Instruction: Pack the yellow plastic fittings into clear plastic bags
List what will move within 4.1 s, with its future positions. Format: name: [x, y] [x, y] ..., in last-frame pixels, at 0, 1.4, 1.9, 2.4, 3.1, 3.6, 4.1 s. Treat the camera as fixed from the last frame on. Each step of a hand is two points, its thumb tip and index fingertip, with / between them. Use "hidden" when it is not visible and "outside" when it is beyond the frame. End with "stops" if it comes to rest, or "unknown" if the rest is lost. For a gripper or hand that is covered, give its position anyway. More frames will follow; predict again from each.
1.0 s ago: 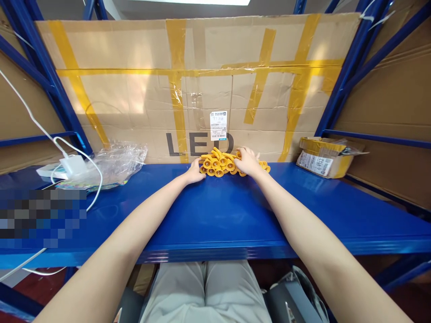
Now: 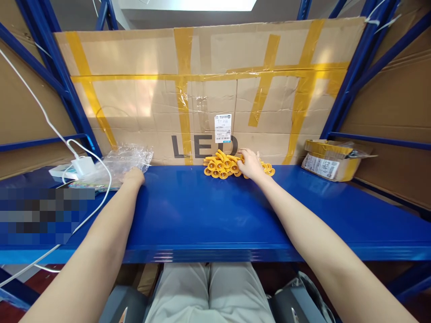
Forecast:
clear plastic bag with colorful header: hidden [179, 172] [176, 173] [173, 174] [170, 174] [167, 174] [174, 176]
yellow plastic fitting: hidden hidden hidden hidden [212, 161] [199, 180] [203, 177]
left hand: [142, 173]/[137, 166] [166, 180]/[181, 173] [170, 175]/[176, 167] [188, 173]/[174, 177] [186, 181]/[185, 183] [187, 178]/[185, 180] [194, 180]/[194, 181]
right hand: [240, 160]/[235, 154] [221, 173]/[213, 163] [219, 171]/[218, 166] [222, 169]/[217, 162] [219, 165]/[217, 158] [210, 183]/[205, 176] [208, 182]/[203, 175]

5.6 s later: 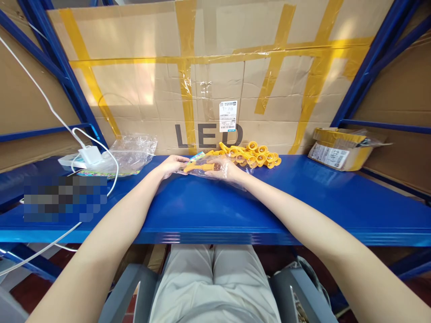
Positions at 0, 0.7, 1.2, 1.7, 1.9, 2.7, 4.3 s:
clear plastic bag with colorful header: [205, 169] [202, 173] [194, 172] [191, 170] [191, 170] [192, 170] [188, 170]
yellow plastic fitting: hidden [193, 172] [185, 174] [178, 174] [179, 174] [180, 174] [175, 173]
yellow plastic fitting: hidden hidden hidden hidden hidden [228, 150] [217, 171]
left hand: [193, 166]/[192, 161] [194, 167]/[192, 161] [181, 168]/[182, 160] [177, 160]/[173, 151] [183, 165]/[184, 166] [184, 165]/[186, 166] [177, 166]/[181, 163]

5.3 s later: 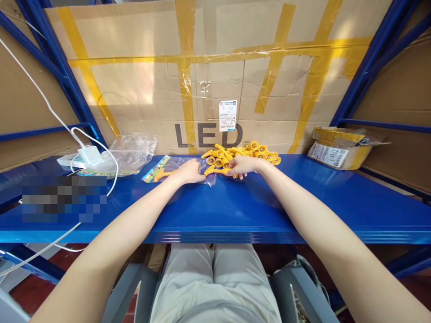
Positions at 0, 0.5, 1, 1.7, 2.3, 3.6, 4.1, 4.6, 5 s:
clear plastic bag with colorful header: [181, 170] [180, 168] [180, 170] [186, 172] [191, 178] [199, 174] [196, 173] [184, 169] [184, 169]
yellow plastic fitting: [167, 174] [167, 173] [165, 174] [168, 175] [180, 179] [187, 180] [184, 179] [176, 175] [176, 175]
yellow plastic fitting: [218, 170] [217, 169] [219, 169] [212, 167] [200, 171] [198, 168] [194, 166] [184, 164] [184, 164]
left hand: [206, 176]/[199, 175] [204, 172]/[198, 172] [201, 177]/[197, 175] [205, 164]/[204, 166] [190, 161]/[186, 159] [198, 162]/[197, 161] [192, 161]/[191, 160] [180, 158]/[178, 159] [180, 159]/[176, 159]
right hand: [225, 178]/[232, 176] [221, 174]/[228, 174] [226, 175]/[233, 174] [210, 170]/[214, 173] [205, 177]/[205, 173] [206, 157]/[203, 159] [208, 161]/[206, 165] [227, 153]/[223, 147] [222, 163]/[221, 159]

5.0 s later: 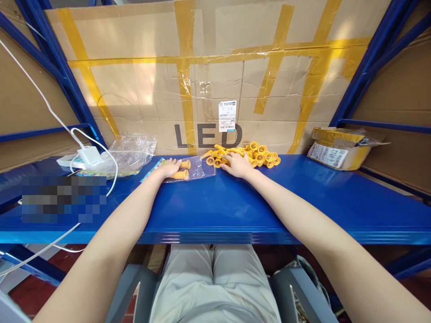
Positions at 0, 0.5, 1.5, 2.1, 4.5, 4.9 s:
clear plastic bag with colorful header: [184, 170] [184, 170] [184, 170] [185, 172] [194, 174] [192, 173]
yellow plastic fitting: [176, 176] [176, 175] [175, 176] [176, 177] [184, 180] [182, 179]
yellow plastic fitting: hidden [228, 150] [230, 148] [215, 169] [202, 170] [200, 169]
left hand: [180, 159]/[176, 160] [181, 160]/[176, 160] [181, 160]/[177, 160] [183, 161]/[180, 161] [187, 159]/[187, 157] [187, 160]/[188, 158]
right hand: [222, 163]/[221, 159] [222, 166]/[221, 161] [230, 150]/[230, 144] [213, 174]/[207, 163] [208, 177]/[201, 172] [209, 170]/[204, 170]

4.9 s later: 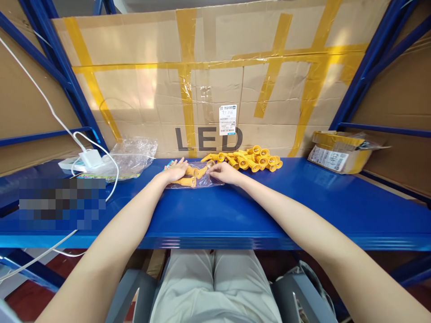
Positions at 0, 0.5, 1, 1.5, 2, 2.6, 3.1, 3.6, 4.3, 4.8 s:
clear plastic bag with colorful header: [193, 176] [182, 172] [182, 172] [181, 173] [182, 172] [188, 175] [191, 176] stops
yellow plastic fitting: [182, 182] [175, 178] [175, 178] [174, 178] [174, 178] [179, 181] stops
yellow plastic fitting: [189, 170] [179, 167] [179, 168] [179, 168] [180, 168] [186, 171] stops
yellow plastic fitting: [201, 172] [190, 169] [189, 169] [189, 169] [189, 169] [197, 172] stops
yellow plastic fitting: hidden [210, 157] [213, 156] [215, 156] [220, 146] [224, 173] [221, 178] [212, 175] [205, 180] [200, 181]
left hand: [188, 163]/[188, 161] [175, 162]/[176, 160] [176, 162]/[178, 160] [176, 162]/[175, 160] [177, 162]/[176, 160] [186, 163]/[186, 160] [188, 162]/[189, 160] [188, 158]/[189, 157] unknown
right hand: [210, 173]/[205, 174] [218, 163]/[215, 159] [216, 164]/[213, 160] [220, 163]/[219, 157] [223, 145]/[218, 138] [216, 174]/[215, 170] [226, 182]/[225, 182] [213, 177]/[212, 179] [209, 175]/[209, 176] [201, 177]/[208, 173]

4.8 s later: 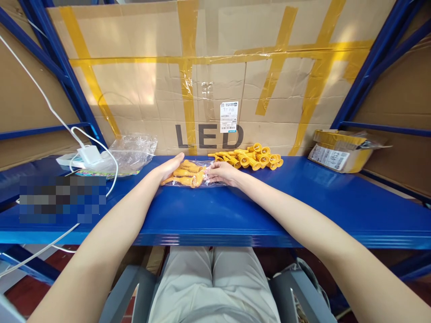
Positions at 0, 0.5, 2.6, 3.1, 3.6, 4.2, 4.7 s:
clear plastic bag with colorful header: [194, 174] [194, 174] [181, 168] [180, 169] [180, 168] [182, 168] [185, 170]
yellow plastic fitting: [179, 180] hidden [170, 174] stops
yellow plastic fitting: [187, 165] hidden [173, 162] [172, 162] [172, 162] [174, 162] [180, 162]
yellow plastic fitting: [195, 170] hidden [181, 164] [181, 165] [180, 165] [182, 165] [187, 166]
yellow plastic fitting: [199, 178] [198, 177] [186, 169] [186, 169] [186, 169] [188, 168] [191, 171]
yellow plastic fitting: hidden hidden [218, 153] [220, 159] [241, 180] [233, 176] [230, 169]
right hand: [201, 174]/[208, 170] [204, 175]/[206, 170] [214, 163]/[213, 159] [215, 171]/[213, 167] [217, 179]/[213, 179] [233, 178]/[227, 176] [233, 172]/[229, 169]

